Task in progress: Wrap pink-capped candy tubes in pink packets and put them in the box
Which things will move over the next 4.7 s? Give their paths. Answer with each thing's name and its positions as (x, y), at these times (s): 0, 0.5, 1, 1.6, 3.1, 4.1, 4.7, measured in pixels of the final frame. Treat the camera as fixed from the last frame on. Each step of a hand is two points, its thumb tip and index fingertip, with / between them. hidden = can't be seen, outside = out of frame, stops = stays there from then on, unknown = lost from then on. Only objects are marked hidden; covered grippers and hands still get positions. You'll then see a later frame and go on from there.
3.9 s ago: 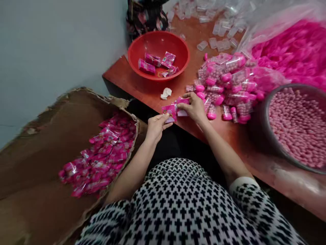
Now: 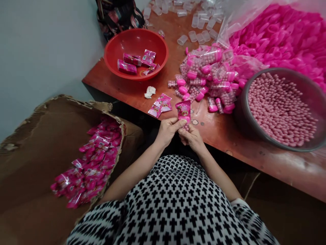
pink printed packet: (183, 110) (189, 121) (175, 106) (173, 109) (175, 112) (177, 117) (85, 122)
pink-capped candy tube: (185, 124) (183, 136) (180, 122) (179, 121) (181, 123) (179, 123) (81, 121)
left hand: (186, 121)/(184, 126) (190, 132)/(188, 135) (175, 111)/(178, 116) (181, 115)/(180, 119) (184, 118)/(183, 122) (181, 123)/(180, 129) (107, 127)/(127, 120)
right hand: (179, 130)/(181, 134) (187, 110)/(189, 108) (182, 128)/(183, 126) (181, 130)/(184, 128) (183, 133)/(186, 133) (181, 132)/(185, 130) (174, 125)/(178, 124)

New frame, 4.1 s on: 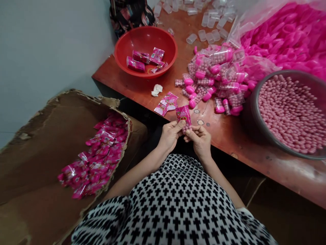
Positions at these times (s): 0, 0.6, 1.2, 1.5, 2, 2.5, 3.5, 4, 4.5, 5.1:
pink printed packet: (183, 116) (95, 117) hidden hidden hidden hidden hidden hidden hidden hidden
pink-capped candy tube: (185, 122) (92, 116) hidden hidden hidden hidden hidden hidden hidden hidden
pink printed packet: hidden (169, 103) (170, 100) (173, 112) (172, 121) (168, 115) (179, 108) (181, 109) (178, 114) (169, 117)
pink-capped candy tube: (195, 101) (195, 101) (195, 101) (195, 101) (193, 102) (196, 105) (185, 123) (185, 122) (181, 125) (173, 121)
left hand: (187, 122)/(186, 128) (115, 123)/(134, 117) (173, 107)/(174, 103) (173, 114)/(172, 110) (174, 120)/(172, 124) (166, 109)/(166, 113) (184, 114)/(183, 116) (188, 116)/(185, 122) (184, 120)/(182, 126) (178, 123)/(177, 129)
right hand: (187, 131)/(191, 130) (180, 124)/(184, 123) (179, 108)/(182, 106) (176, 111)/(180, 105) (198, 100)/(193, 95) (197, 110)/(196, 106) (185, 125)/(184, 126) (186, 122)/(184, 125) (184, 126)/(182, 128) (176, 126)/(180, 125)

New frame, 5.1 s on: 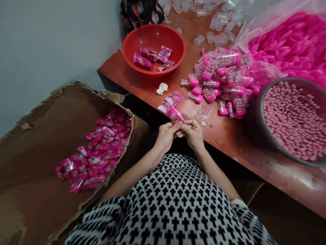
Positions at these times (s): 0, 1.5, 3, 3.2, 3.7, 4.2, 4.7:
pink printed packet: (175, 98) (183, 116) (177, 109) (181, 109) (185, 108) (187, 112) (180, 114)
pink-capped candy tube: (209, 96) (209, 96) (187, 125) (186, 124) (187, 123) (188, 125) (182, 120)
left hand: (183, 122)/(181, 128) (183, 118)/(182, 120) (179, 110)/(177, 113) (182, 110)/(181, 116) (190, 115)/(187, 120) (192, 119)/(189, 126) (187, 123)/(187, 125)
right hand: (180, 125)/(184, 124) (185, 112)/(185, 108) (185, 127)/(185, 125) (185, 126)/(185, 125) (186, 126)/(186, 125) (188, 124)/(187, 126) (185, 124)/(189, 124)

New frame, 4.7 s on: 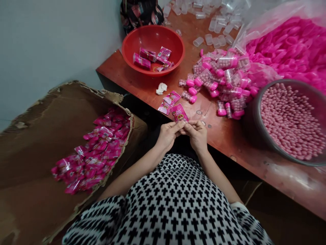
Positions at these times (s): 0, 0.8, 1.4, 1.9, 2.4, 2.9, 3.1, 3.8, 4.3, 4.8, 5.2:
pink printed packet: hidden (172, 98) (177, 114) (173, 119) (167, 117) (169, 120) (168, 116) (174, 109) (178, 108) (181, 109) (187, 122)
pink-capped candy tube: (189, 97) (189, 97) (189, 97) (190, 96) (194, 105) (198, 113) (197, 112) (181, 124) (182, 123) (184, 122) (182, 134)
left hand: (186, 123)/(186, 125) (172, 99)/(173, 99) (177, 114)/(177, 115) (176, 120)/(174, 121) (168, 117)/(169, 120) (169, 118)/(167, 123) (168, 113)/(167, 118) (174, 110)/(174, 114) (182, 115)/(180, 118) (185, 117)/(184, 122) (189, 129)/(187, 133)
right hand: (184, 124)/(188, 124) (183, 118)/(184, 122) (179, 113)/(182, 106) (194, 104)/(188, 97) (177, 105)/(178, 100) (202, 109)/(190, 107) (203, 112)/(195, 106) (182, 128)/(180, 126) (182, 128)/(182, 124) (184, 126)/(183, 126) (188, 115)/(188, 114)

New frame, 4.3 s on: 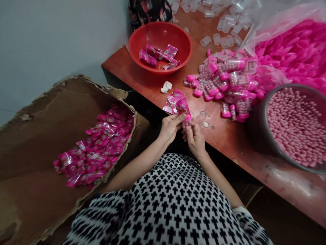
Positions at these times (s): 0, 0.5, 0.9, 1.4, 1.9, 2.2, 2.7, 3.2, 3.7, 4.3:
pink printed packet: (183, 108) (186, 109) (192, 122) (177, 106) (179, 108) (178, 108) (180, 109) (181, 112) stops
pink-capped candy tube: (187, 123) (188, 122) (186, 135) (183, 121) (183, 122) (183, 121) (184, 122) (184, 124) stops
left hand: (187, 115)/(185, 117) (190, 117)/(188, 122) (194, 129)/(191, 134) (181, 112)/(183, 117) (187, 116)/(185, 120) (186, 115)/(186, 118) (184, 116)/(185, 119) (188, 118)/(187, 120) (185, 117)/(187, 123) (191, 121)/(190, 124)
right hand: (187, 128)/(186, 124) (189, 126)/(187, 126) (194, 116)/(193, 114) (186, 126)/(187, 123) (185, 128)/(186, 127) (183, 130)/(185, 127) (184, 131)/(187, 129) (184, 132)/(187, 130) (186, 130)/(188, 130) (185, 133)/(187, 132)

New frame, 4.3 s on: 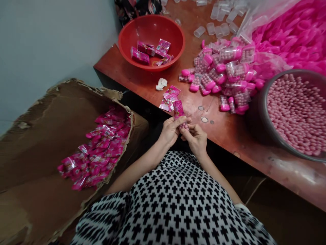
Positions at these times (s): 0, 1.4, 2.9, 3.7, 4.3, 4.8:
pink printed packet: (178, 110) (186, 109) (182, 109) (175, 115) hidden hidden
left hand: (187, 118)/(187, 120) (182, 120)/(183, 117) (178, 115)/(181, 118) (182, 123)/(181, 127) (166, 84)/(162, 80) (173, 101)/(171, 93)
right hand: (182, 130)/(185, 129) (190, 125)/(190, 125) (187, 124)/(188, 125) (182, 127)/(189, 124) (181, 124)/(183, 128) (188, 122)/(189, 126)

